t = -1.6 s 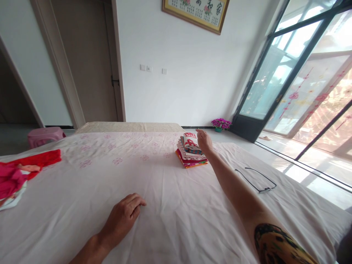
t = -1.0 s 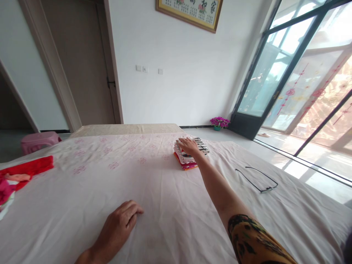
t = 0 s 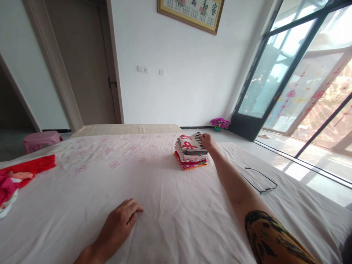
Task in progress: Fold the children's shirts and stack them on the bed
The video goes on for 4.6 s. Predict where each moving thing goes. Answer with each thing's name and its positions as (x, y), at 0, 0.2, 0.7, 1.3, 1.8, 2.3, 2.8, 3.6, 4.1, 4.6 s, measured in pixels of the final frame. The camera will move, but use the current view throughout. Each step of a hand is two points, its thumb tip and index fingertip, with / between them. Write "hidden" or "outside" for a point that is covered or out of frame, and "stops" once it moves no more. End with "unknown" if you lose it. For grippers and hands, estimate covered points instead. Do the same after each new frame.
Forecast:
pink polka-dot cartoon T-shirt: (6, 188) (6, 188) (6, 188) (6, 188) (6, 188) hidden (121, 200) (116, 208) (117, 208) (124, 199)
left hand: (135, 212)/(142, 215) (135, 212)/(141, 215) (133, 212)/(142, 214) (108, 199)/(119, 191) (22, 192)/(14, 193) (50, 165)/(55, 160) (88, 196)/(91, 186) (65, 205)/(72, 200) (61, 205)/(68, 203) (81, 210)/(76, 214)
right hand: (200, 137)/(201, 139) (199, 139)/(199, 142) (182, 141)/(181, 135) (168, 155)/(166, 147) (157, 183)/(154, 175) (158, 182)/(156, 174) (161, 183)/(157, 177) (166, 180)/(161, 173) (169, 177)/(166, 175) (186, 170)/(182, 168)

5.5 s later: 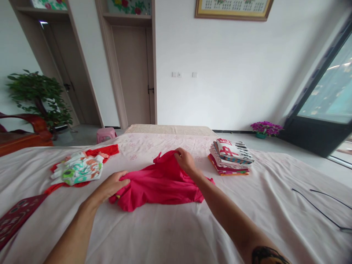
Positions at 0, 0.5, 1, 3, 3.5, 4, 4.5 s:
pink polka-dot cartoon T-shirt: (161, 184) (158, 169) (165, 153) (165, 187) (170, 185) (169, 186) (167, 186)
left hand: (130, 181)/(130, 176) (125, 151)/(125, 147) (132, 167)/(135, 164) unknown
right hand: (176, 155)/(174, 155) (197, 132)/(199, 133) (199, 155)/(199, 156) (192, 172)/(188, 165) (185, 175)/(183, 168) stops

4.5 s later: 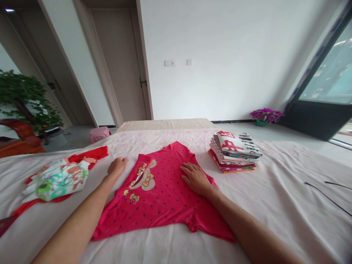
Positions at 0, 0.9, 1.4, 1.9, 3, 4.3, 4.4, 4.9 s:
pink polka-dot cartoon T-shirt: (163, 191) (159, 191) (158, 192) (158, 192) (153, 197) (153, 174) (151, 174) (150, 175)
right hand: (183, 176)/(180, 168) (183, 176)/(180, 168) (183, 176)/(181, 166) (184, 175)/(184, 164) (236, 246)/(219, 234) (193, 155)/(190, 152) (195, 162)/(191, 157) (209, 178)/(201, 181)

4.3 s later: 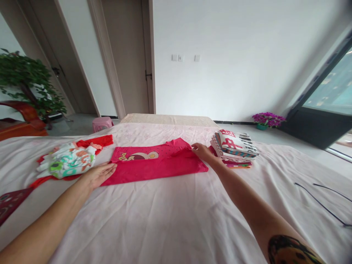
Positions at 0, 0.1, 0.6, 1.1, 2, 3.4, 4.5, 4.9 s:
pink polka-dot cartoon T-shirt: (156, 164) (154, 164) (154, 164) (154, 175) (155, 177) (151, 183) stops
left hand: (113, 165)/(112, 160) (115, 171)/(111, 162) (101, 187)/(108, 187) (117, 192)/(124, 189) (112, 167)/(112, 161) (98, 184)/(103, 181) (130, 186)/(133, 171) (127, 183)/(128, 170)
right hand: (194, 150)/(192, 147) (196, 156)/(192, 152) (208, 171)/(200, 173) (199, 178)/(192, 174) (192, 159)/(190, 154) (203, 169)/(197, 168) (193, 171)/(191, 160) (214, 174)/(209, 166)

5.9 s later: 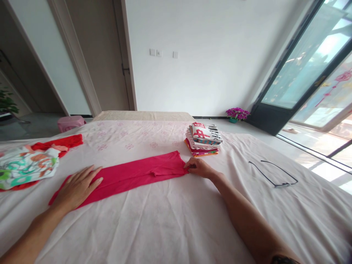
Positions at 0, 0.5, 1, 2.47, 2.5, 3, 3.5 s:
pink polka-dot cartoon T-shirt: (128, 176) (128, 176) (129, 177) (129, 176) (128, 176) (142, 171) (149, 169)
left hand: (98, 180)/(100, 168) (98, 180)/(100, 168) (99, 180)/(100, 168) (75, 183)/(69, 186) (75, 183)/(69, 186) (122, 161)/(117, 159) (145, 160)/(140, 160)
right hand: (190, 170)/(184, 169) (187, 163)/(184, 163) (193, 167)/(186, 167) (173, 174)/(170, 161) stops

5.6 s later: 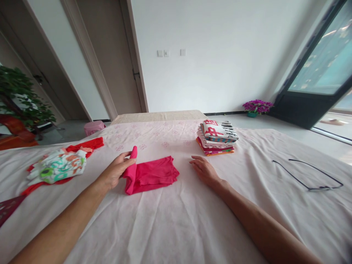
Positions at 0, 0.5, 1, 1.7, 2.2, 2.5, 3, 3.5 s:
pink polka-dot cartoon T-shirt: (149, 174) (158, 173) (158, 173) (155, 173) (142, 173) stops
left hand: (138, 159)/(135, 153) (160, 161)/(159, 158) (160, 175)/(160, 163) (139, 168)/(134, 157) (152, 168)/(150, 168) (152, 173)/(152, 171) (139, 168)/(142, 164) (132, 169)/(135, 164)
right hand: (194, 164)/(190, 164) (194, 166)/(190, 165) (192, 167)/(188, 165) (191, 167)/(187, 165) (191, 167)/(187, 165) (191, 167)/(187, 165) (183, 174)/(181, 163) (162, 178)/(161, 163)

